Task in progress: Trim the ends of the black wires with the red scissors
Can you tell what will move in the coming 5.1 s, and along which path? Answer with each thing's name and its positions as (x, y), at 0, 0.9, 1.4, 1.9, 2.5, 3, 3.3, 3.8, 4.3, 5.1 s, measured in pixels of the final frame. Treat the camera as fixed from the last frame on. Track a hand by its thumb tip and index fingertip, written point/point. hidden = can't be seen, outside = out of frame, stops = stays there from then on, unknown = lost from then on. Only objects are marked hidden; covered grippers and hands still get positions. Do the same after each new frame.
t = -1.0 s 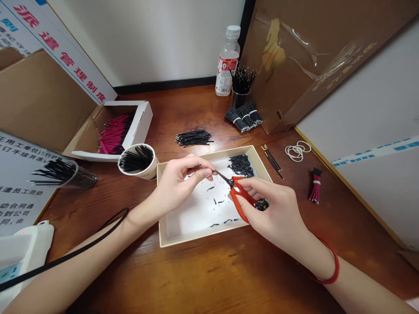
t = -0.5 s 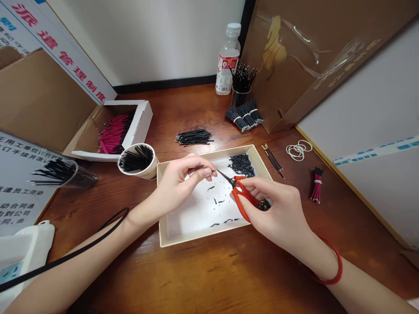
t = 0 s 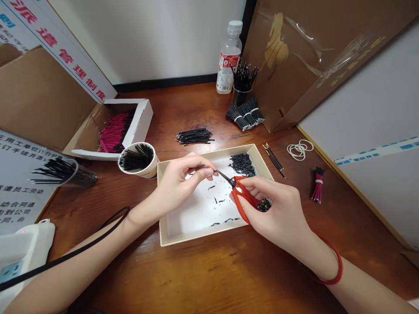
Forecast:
red-handled scissors: (240, 190) (234, 172) (244, 173) (251, 172) (251, 173) (233, 171) (229, 167) (242, 94) (226, 125) (236, 188)
short black wire: (204, 168) (197, 160) (201, 163) (210, 175) (209, 177) (214, 177) (216, 178) (211, 114) hidden hidden
left hand: (214, 168)/(217, 175) (209, 158)/(206, 164) (214, 164)/(214, 165) (220, 178)/(219, 183) (219, 179)/(218, 183) (219, 180)/(216, 183) (219, 182)/(218, 184) (205, 157)/(211, 169) (213, 165)/(220, 159) (215, 170)/(211, 168)
right hand: (236, 192)/(236, 193) (236, 174)/(247, 180) (233, 171)/(235, 176) (249, 164)/(236, 170) (250, 164)/(237, 172) (216, 182)/(225, 173) (216, 181)/(221, 175) (229, 111)/(238, 106) (211, 134)/(221, 129) (232, 190)/(232, 195)

